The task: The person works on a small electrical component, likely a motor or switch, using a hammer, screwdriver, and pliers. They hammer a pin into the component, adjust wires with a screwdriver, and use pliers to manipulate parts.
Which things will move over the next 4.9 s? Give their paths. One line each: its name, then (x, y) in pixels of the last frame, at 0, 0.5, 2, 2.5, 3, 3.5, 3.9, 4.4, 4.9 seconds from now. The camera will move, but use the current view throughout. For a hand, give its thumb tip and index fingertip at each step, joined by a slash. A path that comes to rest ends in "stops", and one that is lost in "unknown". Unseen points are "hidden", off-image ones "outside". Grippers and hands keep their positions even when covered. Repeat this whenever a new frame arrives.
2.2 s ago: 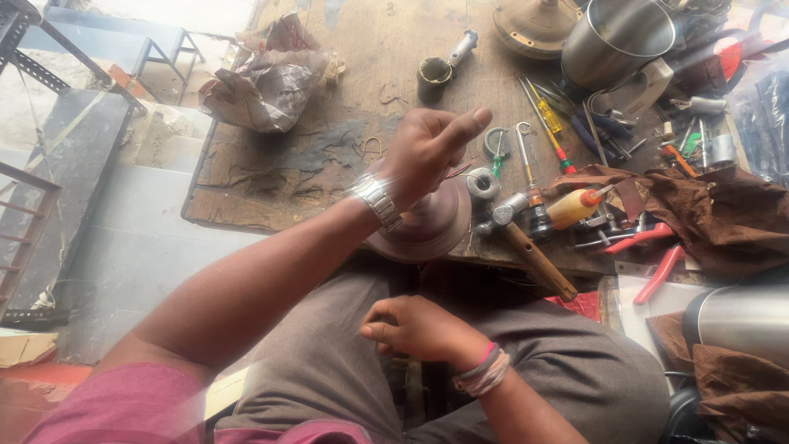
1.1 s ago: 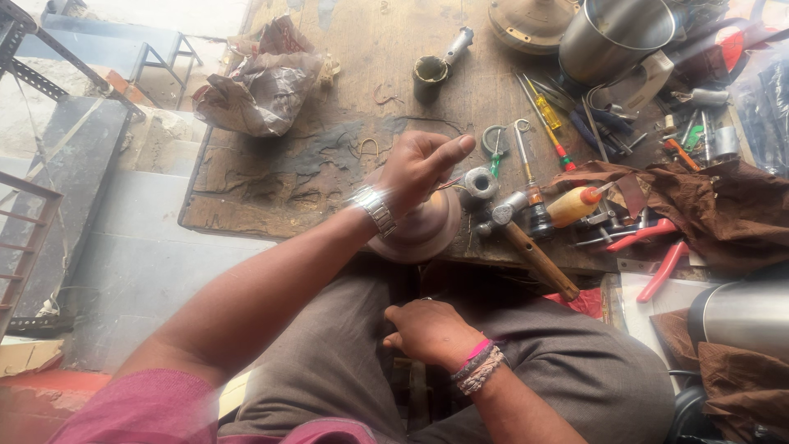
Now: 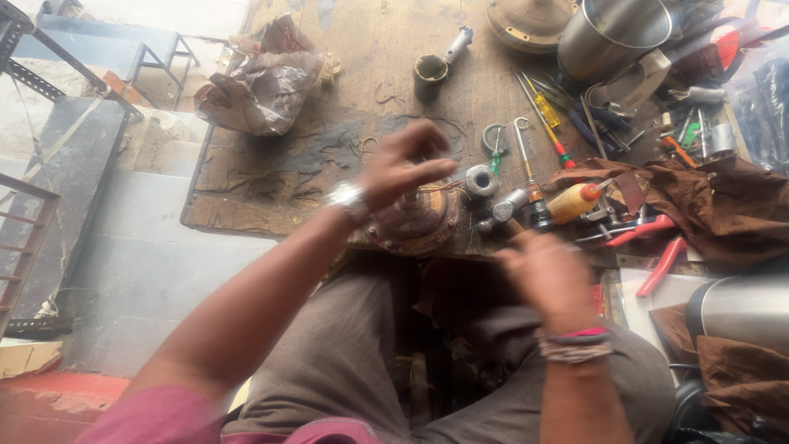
round maroon fan motor: (412, 212) (420, 208) (418, 191) (414, 176) (420, 181) (425, 202) (429, 210) (422, 209) (420, 210)
wooden-handled ball-peen hammer: (521, 237) (534, 245) (498, 238) (491, 245) (506, 229) (538, 251) (476, 234) stops
black and orange handled screwdriver: (533, 183) (533, 183) (533, 183) (533, 183) (533, 183) (533, 183) (541, 183) (580, 190) (422, 186)
left hand: (450, 170)/(444, 157) (437, 191)/(416, 177) (425, 200)/(430, 150) (382, 135)/(407, 140) (399, 135)/(426, 145) (448, 172)/(424, 159) (451, 192)/(401, 158) (435, 186)/(413, 166) (435, 187)/(425, 163)
right hand: (499, 254)/(520, 240) (525, 259)/(545, 240) (517, 204)/(484, 221) (498, 222)/(470, 240) (500, 229)/(485, 247) (533, 269)/(537, 247) (537, 232)/(574, 216) (632, 179)/(654, 173) (543, 167)/(515, 188)

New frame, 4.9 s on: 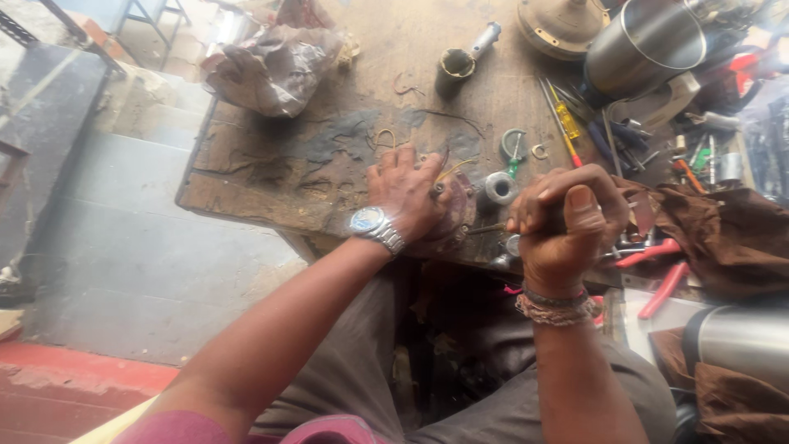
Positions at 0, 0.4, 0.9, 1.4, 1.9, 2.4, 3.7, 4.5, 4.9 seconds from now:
round maroon fan motor: (430, 208) (432, 208) (432, 210) (434, 204) (435, 208) (436, 217) stops
black and orange handled screwdriver: (536, 222) (524, 206) (512, 200) (482, 183) (512, 194) (586, 249) (519, 193) (531, 174) (543, 217)
left hand: (447, 186)/(437, 160) (451, 190)/(438, 157) (450, 194)/(436, 158) (453, 185)/(439, 152) (451, 192)/(433, 162) (459, 193)/(424, 162) (458, 205)/(442, 183) (457, 202)/(444, 183) (458, 204)/(425, 153)
right hand: (588, 188)/(547, 203) (586, 186)/(544, 202) (556, 186)/(525, 203) (542, 187)/(512, 193) (575, 169)/(551, 184) (600, 202)/(575, 210) (568, 163)/(527, 191) (613, 143)/(578, 159) (568, 155)/(540, 169)

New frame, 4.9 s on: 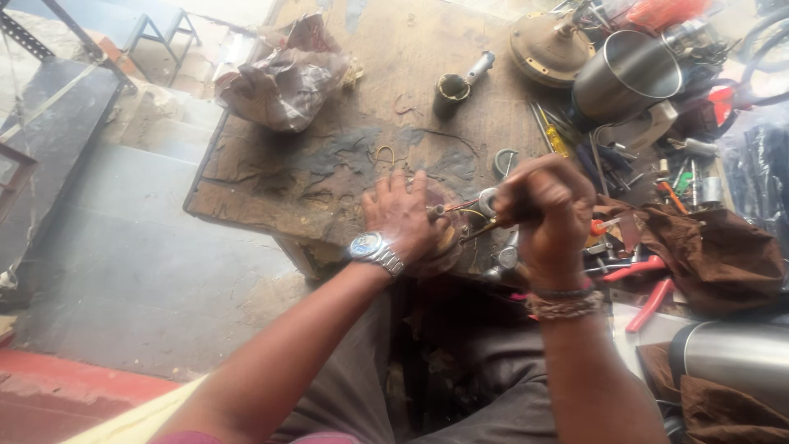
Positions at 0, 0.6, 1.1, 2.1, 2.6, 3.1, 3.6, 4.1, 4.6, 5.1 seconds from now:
black and orange handled screwdriver: (509, 215) (520, 209) (504, 209) (541, 222) (525, 215) (522, 211) (512, 190) (509, 204) (508, 200) (501, 197)
left hand: (448, 217)/(418, 169) (445, 217)/(419, 174) (444, 208)/(421, 170) (447, 212)/(438, 186) (440, 224)/(435, 199) (445, 221)/(437, 192) (443, 213)/(434, 194) (445, 216)/(435, 196) (450, 233)/(434, 195) (447, 230)/(435, 197)
right hand: (541, 169)/(519, 182) (571, 182)/(548, 200) (548, 160)/(533, 182) (603, 199)/(579, 212) (573, 187)/(562, 183) (578, 182)/(559, 181) (538, 183)/(511, 182) (538, 159)/(527, 173) (537, 160)/(522, 174) (526, 141)/(513, 164)

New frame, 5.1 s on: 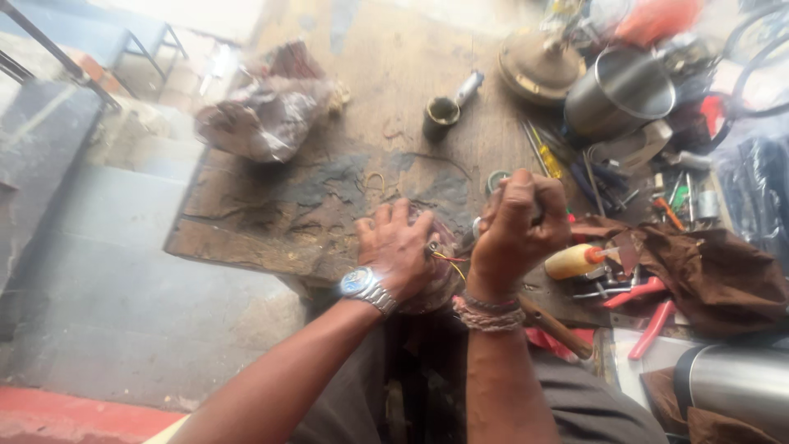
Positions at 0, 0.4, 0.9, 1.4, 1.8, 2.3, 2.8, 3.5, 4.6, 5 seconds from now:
black and orange handled screwdriver: (498, 231) (494, 233) (517, 219) (516, 226) (538, 247) (547, 267) (534, 260) (519, 268) (511, 250) (513, 259)
left hand: (442, 254)/(428, 219) (443, 260)/(428, 218) (440, 243)/(431, 212) (442, 252)/(431, 213) (450, 245)/(459, 203) (442, 255)/(452, 211) (441, 243)/(435, 222) (442, 248)/(444, 227) stops
right hand: (524, 172)/(510, 195) (520, 206)/(500, 209) (535, 177)/(527, 191) (567, 161)/(552, 192) (573, 193)/(569, 213) (614, 235)/(590, 256) (581, 238)/(563, 253) (557, 256)/(532, 260) (561, 225)/(540, 234) (557, 233)/(536, 244)

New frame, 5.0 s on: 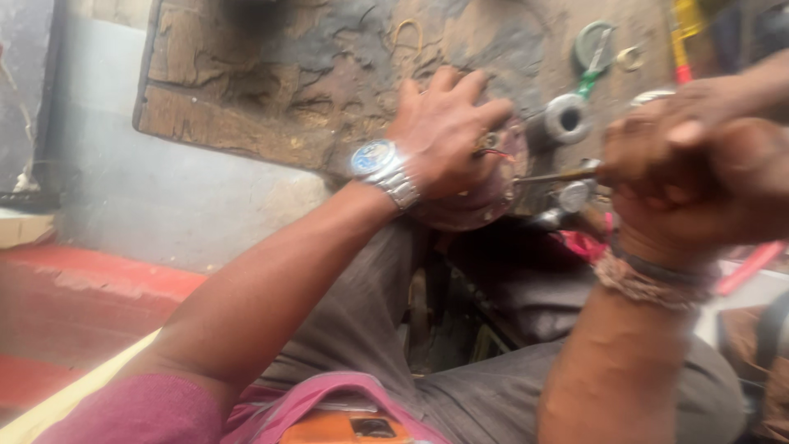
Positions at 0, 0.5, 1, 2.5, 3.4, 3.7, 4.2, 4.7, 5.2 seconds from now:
round maroon fan motor: (466, 170) (482, 157) (462, 165) (464, 164) (476, 144) (471, 132) stops
black and orange handled screwdriver: (604, 171) (658, 165) (605, 146) (604, 123) (631, 144) (651, 134) stops
long red-handled screwdriver: (681, 59) (681, 59) (681, 59) (681, 59) (681, 59) (681, 59) (708, 48) outside outside
left hand: (492, 158)/(503, 113) (511, 153)/(521, 107) (493, 155)/(497, 118) (490, 142)/(489, 112) (470, 196)/(461, 98) (479, 183)/(445, 94) (457, 201)/(446, 110) (459, 194)/(449, 104) (445, 198)/(442, 111)
right hand: (708, 134)/(658, 151) outside/(758, 168) (699, 112)/(625, 143) (688, 74)/(663, 100) (605, 211)/(613, 171) outside (679, 86)/(698, 65) outside outside

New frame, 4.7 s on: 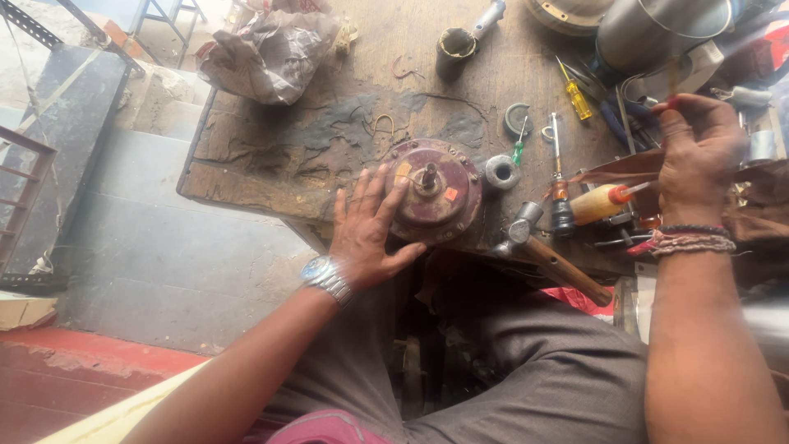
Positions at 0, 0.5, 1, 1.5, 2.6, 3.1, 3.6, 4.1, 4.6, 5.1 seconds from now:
wooden-handled ball-peen hammer: (555, 261) (555, 261) (555, 261) (537, 260) (678, 346) (674, 347) (707, 396) outside hidden hidden
long red-handled screwdriver: (669, 104) (748, 202) (432, 332) (553, 361) (587, 343) (587, 344) (589, 328) (592, 332) (596, 331) (588, 361)
left hand: (421, 251)/(403, 179) (410, 255)/(400, 184) (468, 352)/(470, 307) (571, 388)/(584, 349) (632, 403)/(613, 348) (635, 404)/(597, 352) (644, 381)/(588, 334) (641, 388)/(589, 339) (644, 385)/(594, 336) (640, 424)/(594, 362)
right hand: (661, 116)/(672, 103) (756, 158)/(735, 164) (506, 298)/(499, 292) (532, 281)/(550, 255) (680, 314)/(673, 314) (674, 315)/(671, 313) (759, 409)/(698, 401) outside outside outside

